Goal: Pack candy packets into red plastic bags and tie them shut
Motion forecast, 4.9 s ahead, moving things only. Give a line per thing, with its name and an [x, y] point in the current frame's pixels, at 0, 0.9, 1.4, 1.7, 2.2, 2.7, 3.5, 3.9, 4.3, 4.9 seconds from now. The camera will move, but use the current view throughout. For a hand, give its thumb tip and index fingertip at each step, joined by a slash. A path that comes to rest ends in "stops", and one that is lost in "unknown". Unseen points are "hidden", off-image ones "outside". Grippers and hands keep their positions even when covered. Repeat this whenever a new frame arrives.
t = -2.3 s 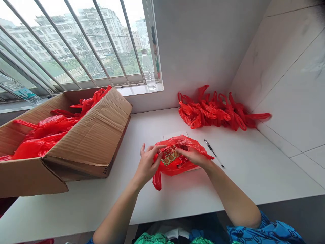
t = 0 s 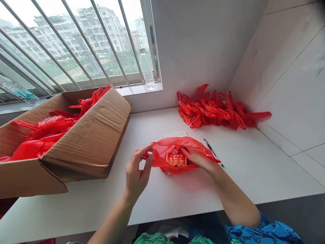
red plastic bag: [179, 156] [177, 156] [179, 159] [183, 155] [183, 157] [182, 158] [177, 158] [178, 155] [176, 157] [150, 140]
left hand: [150, 157]/[152, 145] [147, 142]/[154, 142] [173, 118]/[181, 119] [190, 133]/[180, 103] [181, 138]/[182, 127] [184, 138]/[185, 131] [155, 140]/[155, 133] [174, 145]/[178, 140] [171, 149]/[173, 141] [138, 136]/[141, 133]

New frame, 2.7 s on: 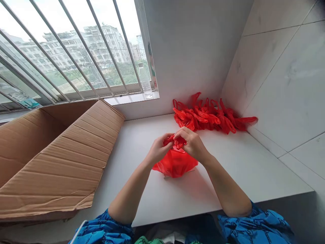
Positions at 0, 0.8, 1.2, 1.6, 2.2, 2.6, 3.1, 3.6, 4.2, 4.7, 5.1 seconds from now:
red plastic bag: [175, 160] [172, 161] [173, 158] [172, 161] [147, 145] [143, 142] [145, 143] stops
black and clear pen: [195, 149] [195, 149] [195, 149] [195, 149] [196, 151] [193, 145] [196, 153] [194, 155] [170, 163] stops
left hand: [176, 142]/[178, 136] [152, 144]/[152, 138] [169, 149]/[173, 144] [167, 154]/[169, 146] [136, 142]/[139, 139] [132, 142]/[134, 140] [135, 141]/[138, 140] stops
right hand: [180, 142]/[174, 142] [200, 165]/[195, 151] [171, 156]/[171, 137] [168, 157]/[168, 144] [197, 144]/[200, 143] [202, 148]/[202, 147] [198, 152]/[200, 148] [206, 160]/[202, 158] [174, 169]/[176, 169] [173, 168]/[175, 172] [174, 168]/[176, 172]

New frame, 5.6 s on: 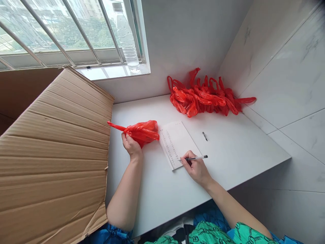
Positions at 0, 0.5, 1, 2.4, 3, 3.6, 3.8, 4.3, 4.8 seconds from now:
red plastic bag: [143, 133] [141, 132] [142, 132] [142, 133] [144, 133] [144, 133] [145, 133] [148, 134] [176, 143]
black and clear pen: [193, 159] [215, 146] [216, 145] [218, 125] [218, 126] [201, 130] [199, 134] [201, 147] [201, 147]
left hand: [128, 132]/[131, 131] [128, 132]/[130, 130] [128, 132]/[130, 130] [128, 132]/[131, 130] [129, 132]/[132, 130] [129, 132]/[132, 130] [128, 132]/[131, 129] [140, 126]/[139, 126] [169, 135]/[155, 121]
right hand: [183, 158]/[186, 163] [221, 144]/[215, 137] [215, 146]/[213, 139] [229, 117]/[211, 123] [224, 117]/[211, 126] [198, 132]/[198, 132] [196, 135]/[197, 136] [195, 131]/[195, 134] [191, 136]/[189, 135]

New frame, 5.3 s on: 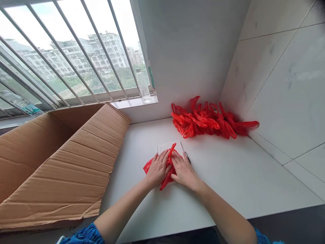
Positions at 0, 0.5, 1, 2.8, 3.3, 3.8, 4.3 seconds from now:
red plastic bag: [165, 169] [149, 171] outside hidden outside stops
red plastic bag: hidden hidden hidden [178, 123] [177, 121] [163, 153] [160, 151]
left hand: [170, 165]/[171, 152] [145, 162]/[140, 166] outside unknown
right hand: [171, 172]/[169, 155] [174, 167]/[170, 162] [174, 168]/[176, 170] [169, 145]/[169, 141] [172, 121]/[173, 120] [172, 147]/[177, 154] [168, 156]/[166, 159]

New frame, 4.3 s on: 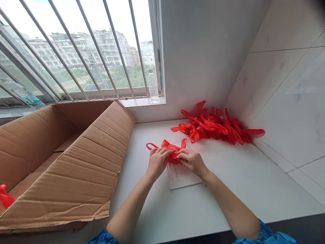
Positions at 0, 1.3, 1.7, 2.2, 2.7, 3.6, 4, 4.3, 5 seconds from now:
red plastic bag: [172, 152] [175, 153] [173, 154] [175, 154] [174, 155] [176, 153] [180, 159] [177, 159] [177, 156]
left hand: [168, 155]/[174, 153] [157, 151]/[157, 151] [166, 158]/[156, 143] [157, 158]/[163, 155] [162, 165]/[169, 166] [172, 161]/[175, 157] [170, 163]/[170, 164] [172, 162]/[170, 158] [167, 156]/[165, 162]
right hand: [178, 157]/[177, 160] [191, 151]/[190, 151] [189, 154]/[187, 148] [187, 152]/[191, 148] [179, 160]/[179, 163] [191, 150]/[189, 147] [185, 159]/[184, 156] [178, 165]/[179, 155] [183, 155]/[180, 150]

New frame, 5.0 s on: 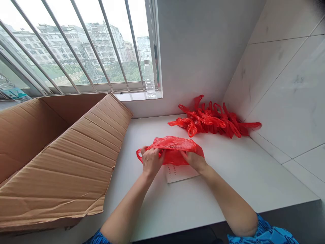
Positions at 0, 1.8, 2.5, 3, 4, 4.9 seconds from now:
red plastic bag: [174, 150] [176, 154] [178, 155] [177, 155] [177, 156] [181, 156]
dark red candy packet: hidden hidden [176, 150] [177, 151] [179, 153] [172, 159]
left hand: [163, 150]/[162, 156] [173, 160]/[171, 156] [173, 158]/[172, 157] [170, 154]/[168, 157] [166, 154]/[169, 152] [169, 153]/[169, 148]

